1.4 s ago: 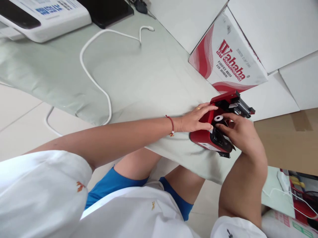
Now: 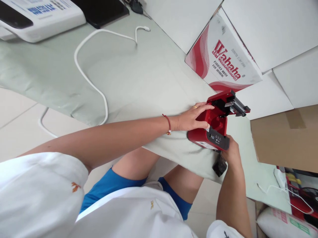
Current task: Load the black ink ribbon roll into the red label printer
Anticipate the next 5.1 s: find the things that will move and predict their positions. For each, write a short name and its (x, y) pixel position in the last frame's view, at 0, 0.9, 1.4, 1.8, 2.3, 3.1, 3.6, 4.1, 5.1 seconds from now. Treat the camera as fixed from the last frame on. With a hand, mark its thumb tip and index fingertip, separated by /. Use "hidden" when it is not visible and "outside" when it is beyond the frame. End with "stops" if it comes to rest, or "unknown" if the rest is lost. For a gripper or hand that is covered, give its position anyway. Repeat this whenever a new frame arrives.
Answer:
black ink ribbon roll with white core: hidden (223, 160) (214, 121) (216, 124) (216, 125) (217, 126) (215, 132) (215, 132) hidden
left hand: (208, 128)/(215, 109) (209, 129)/(214, 110) (208, 127)/(215, 109) (208, 128)/(214, 109) (209, 128)/(215, 110) (209, 128)/(214, 110) (211, 128)/(214, 106) (211, 131)/(216, 109) (213, 132)/(214, 128)
right hand: (217, 143)/(216, 135) (228, 167)/(223, 152) (216, 123)/(214, 115) (214, 124)/(215, 125) (212, 125)/(210, 127) (210, 126)/(205, 126) (262, 111)/(258, 102) (246, 128)/(237, 116) (230, 135)/(222, 129)

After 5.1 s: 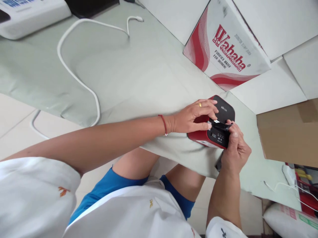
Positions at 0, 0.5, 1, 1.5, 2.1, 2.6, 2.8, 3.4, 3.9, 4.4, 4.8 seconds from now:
left hand: (214, 129)/(215, 125) (210, 129)/(221, 98) (208, 126)/(218, 97) (207, 127)/(222, 101) (209, 127)/(219, 100) (207, 126)/(219, 99) (207, 126)/(221, 101) (208, 127)/(220, 104) (210, 126)/(218, 100) stops
right hand: (233, 132)/(225, 126) (230, 133)/(225, 127) (240, 129)/(230, 126) (243, 132)/(234, 128) (234, 132)/(226, 129) (230, 132)/(223, 129) (231, 131)/(224, 128) (223, 124)/(223, 128) (219, 124)/(219, 118) (229, 121)/(230, 117) (215, 126)/(221, 106)

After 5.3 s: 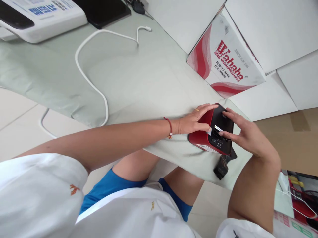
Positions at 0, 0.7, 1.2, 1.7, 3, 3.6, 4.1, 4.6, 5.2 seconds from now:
black ink ribbon roll with white core: (223, 165) (223, 165) (223, 165) (223, 165) (223, 165) (223, 165) (223, 165) (226, 167) (244, 176)
black ink ribbon roll with white core: hidden hidden hidden hidden (220, 129) (234, 128) (233, 155) (208, 161) (208, 161)
left hand: (209, 130)/(219, 107) (208, 131)/(217, 101) (207, 131)/(217, 103) (212, 132)/(218, 104) (211, 132)/(214, 105) (212, 132)/(215, 106) stops
right hand: (219, 132)/(221, 112) (221, 132)/(220, 113) (222, 134)/(220, 117) (223, 134)/(221, 116) (227, 124)/(221, 121) (236, 135)/(236, 128) (224, 151)/(223, 143) (229, 148)/(230, 144) (248, 178)/(242, 168)

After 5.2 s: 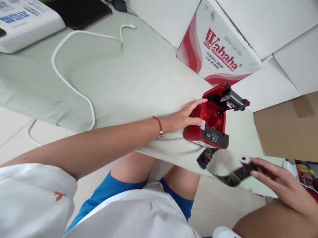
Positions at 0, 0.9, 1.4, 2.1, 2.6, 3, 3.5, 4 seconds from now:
black ink ribbon roll with white core: (243, 169) (212, 119) (213, 127) (209, 129) stops
left hand: (204, 123)/(209, 101) (205, 124)/(209, 102) (204, 124)/(209, 102) (205, 125)/(208, 97) (205, 112)/(211, 108) (206, 112)/(208, 115) (204, 127)/(209, 97) (205, 128)/(210, 97)
right hand: (249, 171)/(243, 161) (214, 118)/(213, 111) (210, 120)/(206, 116) (215, 116)/(215, 107) (229, 130)/(223, 121) (225, 132)/(222, 124) (223, 141)/(221, 131) (222, 138)/(218, 130)

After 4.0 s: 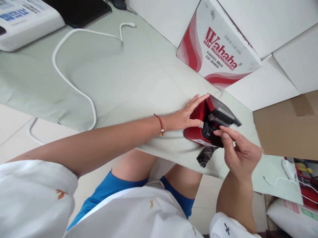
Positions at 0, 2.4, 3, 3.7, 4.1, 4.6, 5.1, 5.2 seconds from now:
black ink ribbon roll with white core: (213, 131) hidden hidden hidden (217, 154) stops
black ink ribbon roll with white core: (205, 156) (205, 156) (209, 155) (229, 149) (217, 120) (213, 122) (212, 127) (212, 127)
left hand: (206, 126)/(210, 96) (205, 125)/(211, 102) (205, 124)/(210, 102) (206, 124)/(211, 102) (205, 124)/(211, 102) (205, 124)/(211, 103) (205, 125)/(211, 97) (205, 125)/(211, 96)

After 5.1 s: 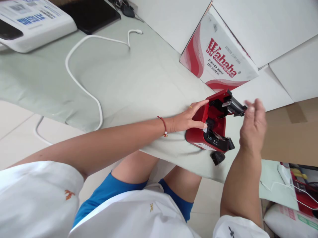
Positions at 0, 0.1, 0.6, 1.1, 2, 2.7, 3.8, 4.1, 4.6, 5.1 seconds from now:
black ink ribbon roll with white core: (213, 130) (213, 130) hidden hidden hidden hidden (215, 120) (216, 118) (231, 133) (231, 141)
left hand: (207, 129)/(212, 102) (207, 129)/(212, 101) (208, 112)/(212, 119) (209, 130)/(212, 120) (209, 132)/(215, 121) (207, 123)/(207, 94) (208, 121)/(207, 105) (209, 122)/(207, 106) (208, 121)/(208, 107) (208, 119)/(207, 107)
right hand: (251, 112)/(258, 98) (250, 112)/(246, 103) (230, 136)/(222, 129) (219, 137)/(226, 124) (211, 152)/(215, 142) (211, 141)/(215, 132) (210, 121)/(207, 116) (215, 121)/(216, 116) (231, 130)/(231, 132) (222, 139)/(225, 133)

